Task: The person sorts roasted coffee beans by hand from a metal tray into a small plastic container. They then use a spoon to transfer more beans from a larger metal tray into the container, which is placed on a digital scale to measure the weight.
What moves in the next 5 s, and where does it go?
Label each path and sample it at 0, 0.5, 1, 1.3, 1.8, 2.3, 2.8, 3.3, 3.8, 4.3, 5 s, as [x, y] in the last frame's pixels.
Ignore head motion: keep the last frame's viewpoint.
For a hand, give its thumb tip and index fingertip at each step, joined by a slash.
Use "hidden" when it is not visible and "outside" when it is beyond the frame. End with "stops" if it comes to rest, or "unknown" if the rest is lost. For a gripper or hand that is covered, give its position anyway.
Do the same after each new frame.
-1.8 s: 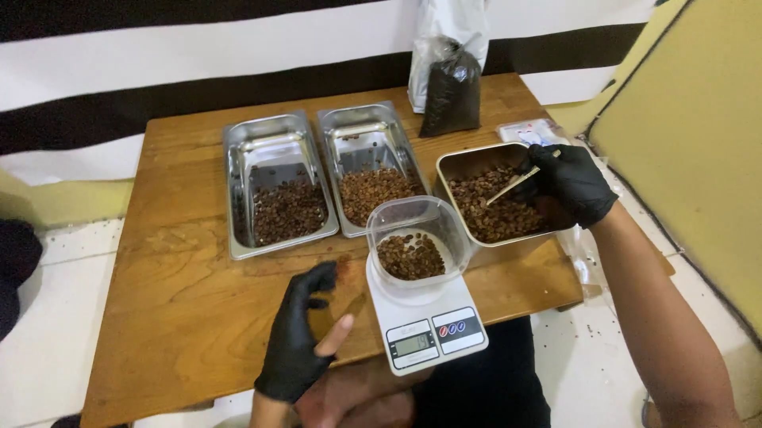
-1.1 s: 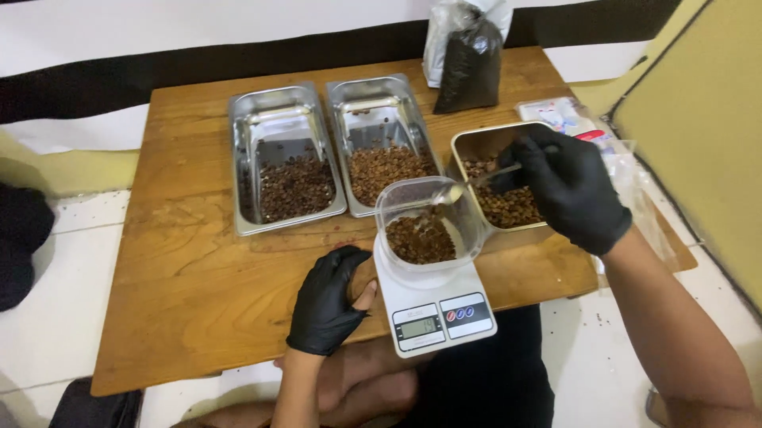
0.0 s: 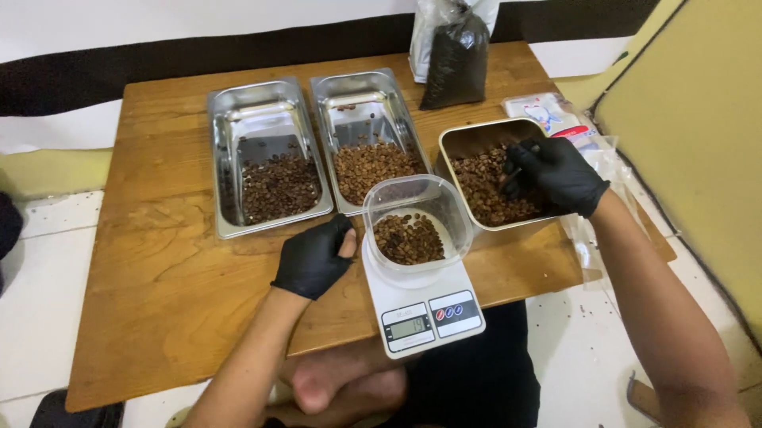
long metal spoon: [514, 174] [518, 169] [522, 161] [471, 166] [495, 170] [513, 172] [531, 153] [515, 142] [509, 176] [527, 165] [496, 152]
left hand: [352, 233]/[343, 247] [363, 247]/[352, 254] [360, 257]/[350, 254] [359, 259]/[351, 256] [358, 253]/[349, 254] [352, 254]/[351, 258] [353, 265]/[351, 258] [354, 265]/[354, 258] [359, 261]/[353, 259] [356, 263]/[349, 259] [367, 262]/[350, 266]
right hand: [504, 155]/[506, 171] [539, 131]/[531, 155] [559, 117]/[546, 134] [517, 142]/[500, 151] [510, 167]/[502, 169] [522, 140]/[517, 163] [573, 106]/[560, 122] [549, 117]/[540, 123] [504, 158]/[501, 174] [555, 121]/[547, 136] [542, 104]/[529, 126]

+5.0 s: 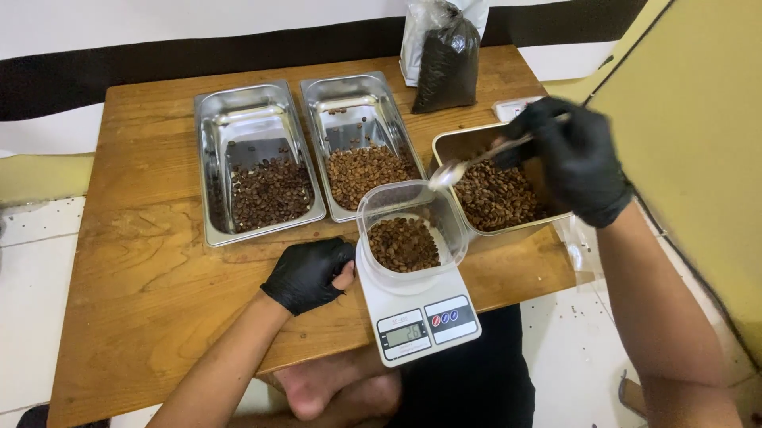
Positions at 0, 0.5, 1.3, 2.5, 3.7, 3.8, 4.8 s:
long metal spoon: [488, 155] [507, 153] [534, 151] [512, 186] [518, 138] [516, 143] [503, 178]
right hand: [533, 106]/[520, 128] [504, 169]/[502, 183] [574, 108]/[561, 124] [511, 160]/[510, 182] [538, 120]/[531, 127] [522, 137]/[520, 139] [504, 167]/[505, 185]

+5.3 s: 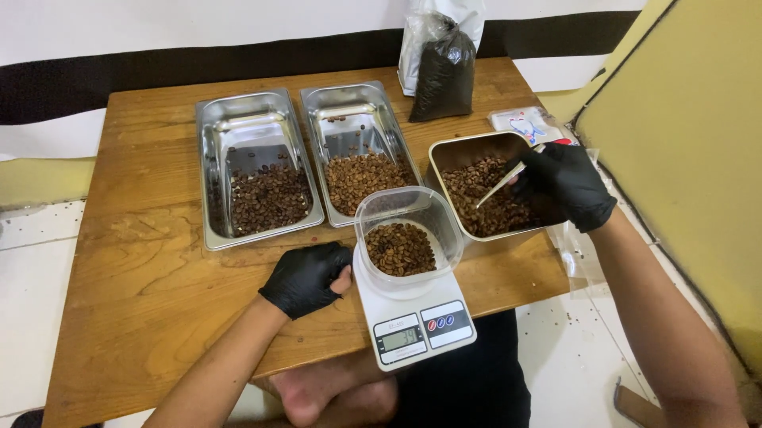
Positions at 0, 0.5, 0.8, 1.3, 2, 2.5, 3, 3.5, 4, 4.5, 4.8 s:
long metal spoon: [502, 183] [520, 159] [463, 187] [480, 187] [500, 187] [519, 168] [468, 178] [489, 186] [504, 191] [516, 173] [482, 181]
left hand: [357, 283]/[347, 272] [347, 272]/[342, 269] [357, 274]/[347, 277] [358, 274]/[344, 275] [359, 264]/[337, 279] [350, 270]/[342, 272] [359, 273]/[343, 275] [357, 276]/[340, 273] [359, 273]/[339, 275] [347, 273]/[341, 269] [346, 273]/[344, 267]
right hand: [524, 157]/[522, 167] [555, 128]/[546, 139] [502, 148]/[494, 164] [515, 176]/[515, 177] [509, 167]/[506, 190] [552, 141]/[545, 153] [508, 140]/[498, 158] [511, 180]/[516, 196] [526, 164]/[517, 176] [553, 140]/[545, 152] [523, 138]/[510, 152]

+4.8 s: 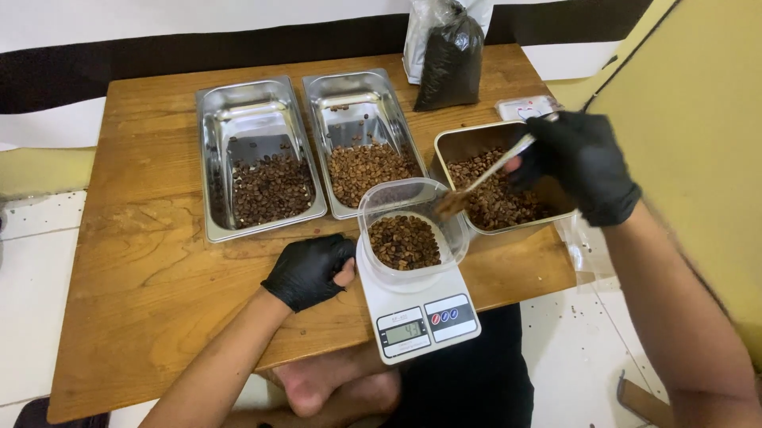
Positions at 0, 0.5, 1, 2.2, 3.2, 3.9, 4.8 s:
long metal spoon: [491, 171] [498, 176] [504, 180] [518, 135] [506, 180] [522, 152] [509, 172]
right hand: [534, 127]/[520, 142] [517, 154]/[520, 164] [515, 161]/[510, 177] [553, 112]/[540, 121] [521, 145]/[523, 167] [562, 116]/[546, 128] [514, 169]/[509, 166]

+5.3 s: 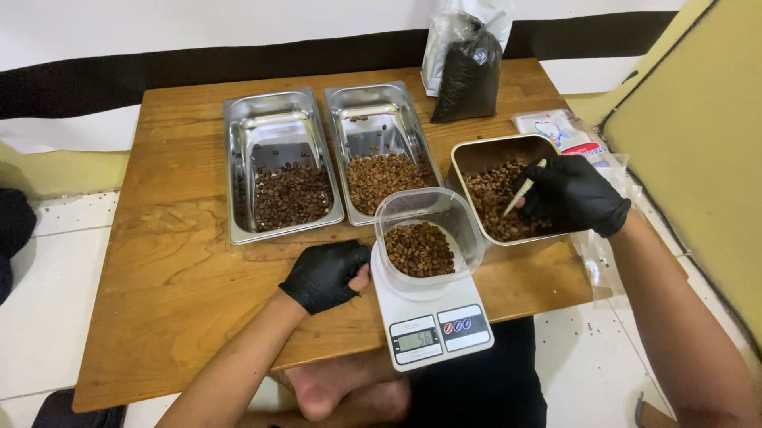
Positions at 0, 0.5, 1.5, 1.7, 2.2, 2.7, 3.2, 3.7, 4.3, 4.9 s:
long metal spoon: [520, 193] [538, 178] [524, 189] [521, 191] [526, 193] [538, 176] [501, 182] [513, 187] [524, 192] [545, 171]
right hand: [530, 169]/[524, 188] [574, 144]/[565, 155] [528, 180]/[521, 174] [530, 181]/[522, 186] [544, 166]/[538, 180] [573, 144]/[564, 155] [554, 142]/[538, 158] [522, 187]/[516, 192] [532, 173]/[527, 190] [577, 137]/[568, 148]

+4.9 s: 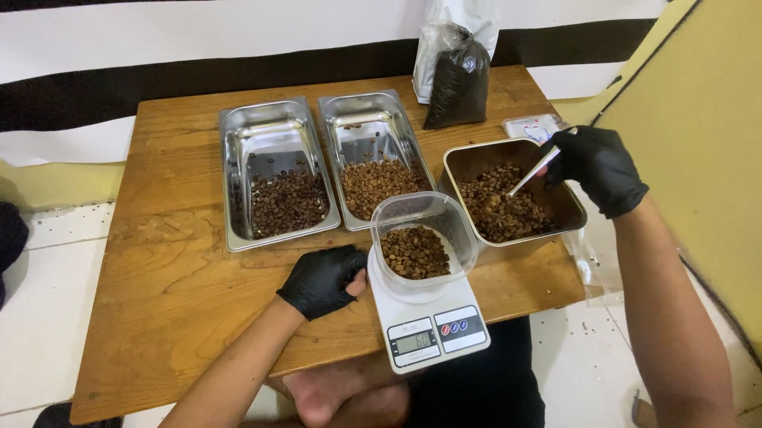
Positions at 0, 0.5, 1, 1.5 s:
long metal spoon: [532, 172] [485, 168] [521, 200] [519, 196]
right hand: [561, 140]/[554, 150] [524, 132]/[510, 141] [525, 187]/[526, 200] [532, 169]/[533, 190]

